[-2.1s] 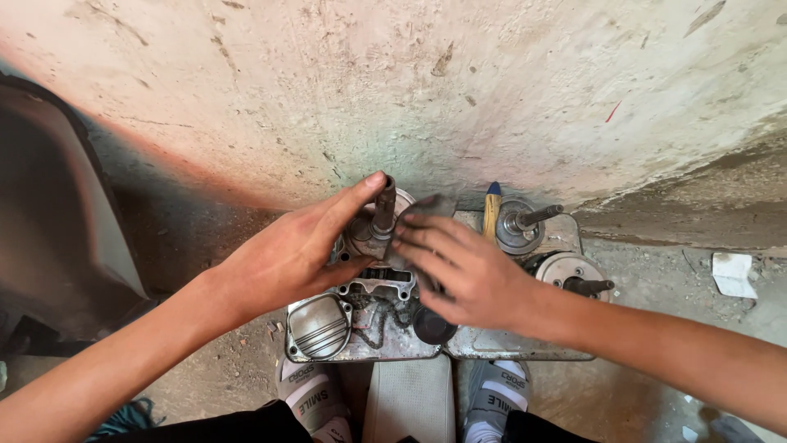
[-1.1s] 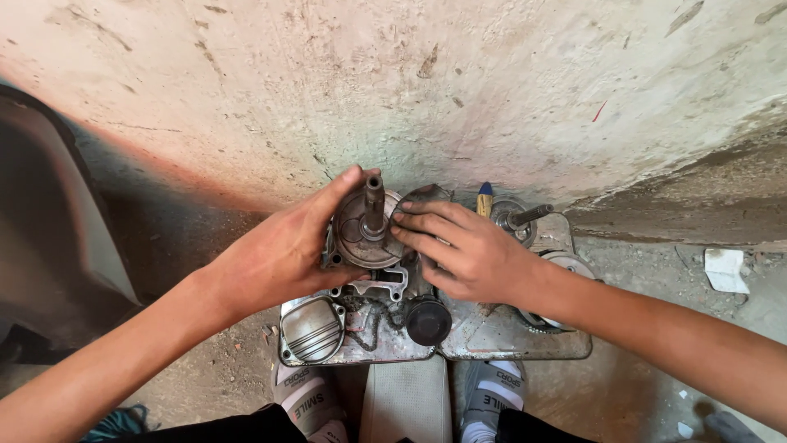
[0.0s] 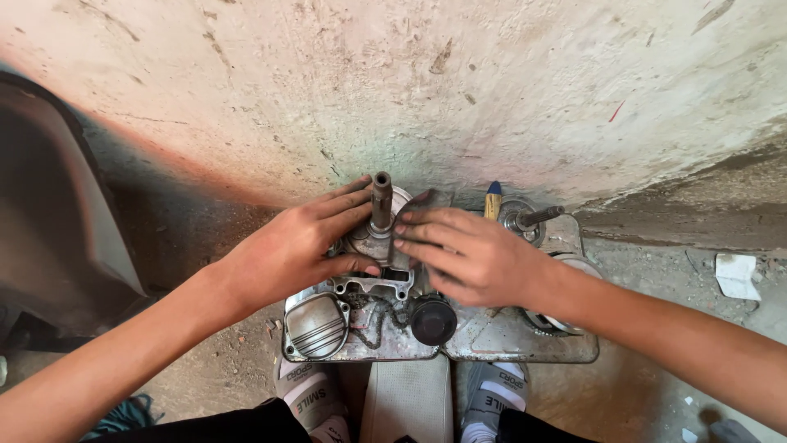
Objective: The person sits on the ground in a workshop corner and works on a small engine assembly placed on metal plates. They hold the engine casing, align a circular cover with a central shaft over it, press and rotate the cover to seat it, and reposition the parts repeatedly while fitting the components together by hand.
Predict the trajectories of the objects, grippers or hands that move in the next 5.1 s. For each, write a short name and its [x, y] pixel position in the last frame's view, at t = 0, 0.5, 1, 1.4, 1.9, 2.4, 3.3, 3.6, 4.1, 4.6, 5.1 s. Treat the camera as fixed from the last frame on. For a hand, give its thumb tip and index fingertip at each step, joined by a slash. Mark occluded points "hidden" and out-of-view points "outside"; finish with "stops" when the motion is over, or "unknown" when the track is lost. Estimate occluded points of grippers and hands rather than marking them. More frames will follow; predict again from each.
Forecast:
left hand: [372, 275]/[381, 198] [371, 276]/[378, 203] [370, 276]/[375, 208] [369, 278]/[375, 216] [370, 276]/[374, 213] stops
right hand: [432, 266]/[400, 241] [438, 256]/[408, 231] [437, 253]/[412, 230] [435, 261]/[408, 235] [438, 268]/[405, 236] [434, 281]/[404, 256] [433, 280]/[402, 256] [425, 275]/[402, 247] [428, 294]/[398, 261] [430, 277]/[398, 257] [437, 273]/[400, 249]

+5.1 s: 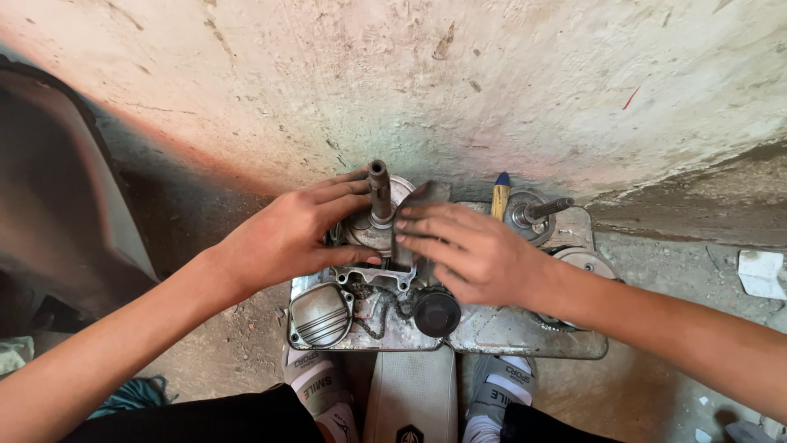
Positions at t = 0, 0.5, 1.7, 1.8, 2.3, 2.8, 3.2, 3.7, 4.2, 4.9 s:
right hand: [441, 262]/[404, 236] [437, 265]/[405, 237] [435, 258]/[409, 225] [432, 265]/[405, 234] [434, 265]/[405, 232] [436, 258]/[406, 227] [434, 264]/[406, 235] [439, 245]/[410, 216] [432, 263]/[405, 229] [439, 259]/[407, 233]

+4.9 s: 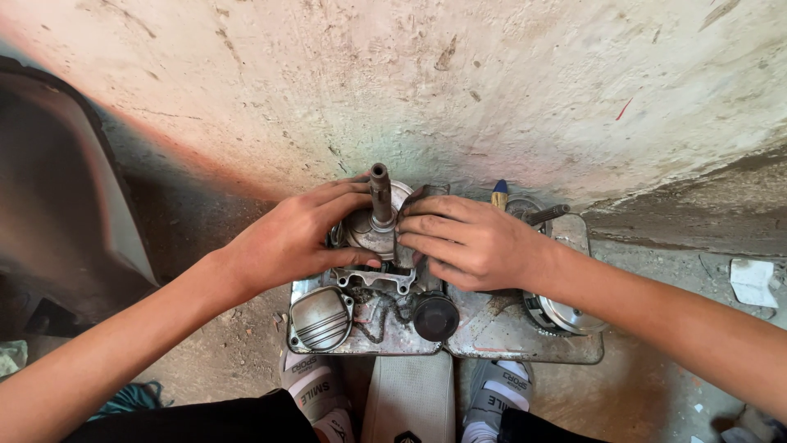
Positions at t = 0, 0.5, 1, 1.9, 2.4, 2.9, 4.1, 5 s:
metal shaft with round disc: [382, 218] [382, 220] [384, 220] [382, 220] [383, 220] [384, 220] [385, 222] [397, 228]
dark piece of sandpaper: [417, 208] [421, 205] [412, 218] [414, 218] [414, 215] [414, 216] [419, 219] [433, 215]
left hand: [371, 267]/[376, 201] [372, 268]/[375, 203] [373, 269]/[378, 203] [371, 270]/[376, 203] [372, 269]/[375, 201] [374, 270]/[379, 203] [375, 269]/[380, 206] [403, 222]/[405, 196]
right hand: [436, 262]/[405, 236] [433, 267]/[403, 230] [430, 273]/[405, 246] [432, 279]/[402, 248] [433, 275]/[401, 243] [433, 268]/[406, 241] [434, 268]/[405, 245] [447, 270]/[419, 246]

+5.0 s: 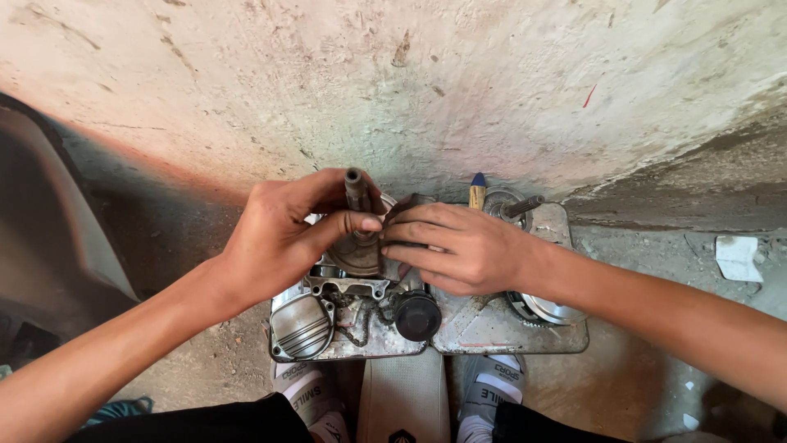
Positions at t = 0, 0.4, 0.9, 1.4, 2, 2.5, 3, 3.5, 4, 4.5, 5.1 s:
metal shaft with round disc: [364, 231] [402, 220] [472, 248] [466, 261] [460, 254] [453, 248] [450, 249] [449, 262] [451, 267] [445, 275] [442, 273]
dark piece of sandpaper: [403, 214] [444, 199] hidden hidden hidden hidden hidden hidden hidden hidden hidden
black round cap: [417, 316] [417, 316] [417, 316] [417, 316] [417, 316] [417, 316] [417, 316] [426, 310] [480, 318] [491, 308] [484, 306]
left hand: [369, 225]/[370, 197] [399, 155]/[395, 129] [508, 221]/[497, 195] [485, 256]/[475, 235] [471, 252]/[462, 232] [468, 239]/[466, 220] [471, 236]/[468, 226] [475, 240]/[475, 223] [470, 240]/[472, 225] [471, 259]/[475, 242] [470, 239]/[470, 225]
right hand: [422, 269]/[390, 247] [459, 253]/[431, 226] [517, 289]/[492, 257] [500, 288]/[480, 275] [494, 289]/[475, 271] [494, 316]/[454, 289] [456, 319]/[453, 293] [439, 339]/[415, 288] [491, 355]/[473, 294] [505, 339]/[511, 295] [493, 340]/[506, 294]

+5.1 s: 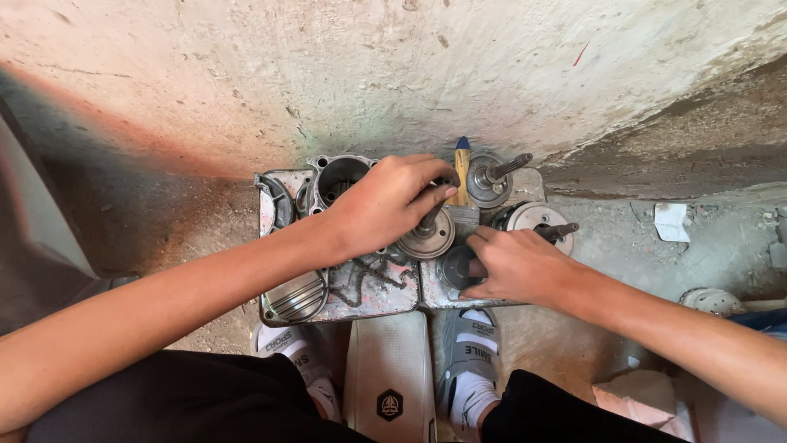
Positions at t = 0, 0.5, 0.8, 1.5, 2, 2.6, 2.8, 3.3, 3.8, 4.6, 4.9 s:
metal shaft with round disc: [424, 228] [429, 232] [428, 238] [427, 242] [423, 240] [422, 238] [415, 239] [420, 252] [423, 252] [414, 250] [416, 260]
left hand: [452, 192]/[451, 180] [457, 212]/[455, 197] [461, 230]/[458, 211] [453, 230]/[448, 217] [443, 224]/[438, 212] [423, 209]/[423, 200] [415, 216]/[415, 204] [431, 245]/[437, 230] [447, 269]/[452, 245] [423, 255]/[422, 227] [393, 249]/[396, 223]
right hand: [470, 297]/[481, 255] [469, 299]/[481, 258] [474, 294]/[476, 248] [478, 295]/[478, 251] [475, 296]/[478, 253] [475, 296]/[476, 252] [474, 295]/[476, 252] [473, 298]/[477, 253] [470, 303]/[467, 247] [451, 297]/[440, 259] [454, 296]/[443, 266]

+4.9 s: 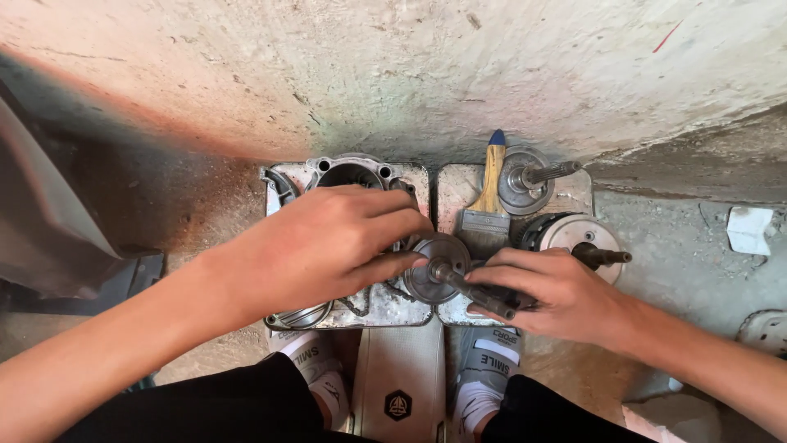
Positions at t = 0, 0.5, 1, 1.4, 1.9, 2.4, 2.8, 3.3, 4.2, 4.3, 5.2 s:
metal shaft with round disc: [443, 271] [442, 259] [442, 254] [440, 259] [441, 259] [441, 251] [456, 221] [462, 209] [471, 208] [472, 210] [460, 288]
aluminium engine cylinder block: [350, 185] [350, 185] [357, 210] [356, 207] [359, 205] [348, 201] [357, 263] [413, 323] [434, 296] [434, 297] [426, 288]
left hand: [416, 271]/[421, 239] [401, 249]/[405, 152] [367, 278]/[369, 145] [356, 264]/[374, 148] [365, 260]/[371, 134] [355, 260]/[362, 141] [348, 323]/[365, 210] [404, 383]/[427, 272] [439, 351]/[443, 249] [428, 359]/[429, 244] [427, 345]/[420, 217]
right hand: [483, 314]/[473, 280] [454, 253]/[454, 229] [456, 259]/[453, 238] [462, 279]/[456, 258] [462, 279]/[456, 257] [462, 253]/[462, 242] [480, 209]/[477, 201] [483, 197]/[484, 190] [491, 200]/[488, 189] [491, 200]/[489, 186] [495, 290]/[488, 271]

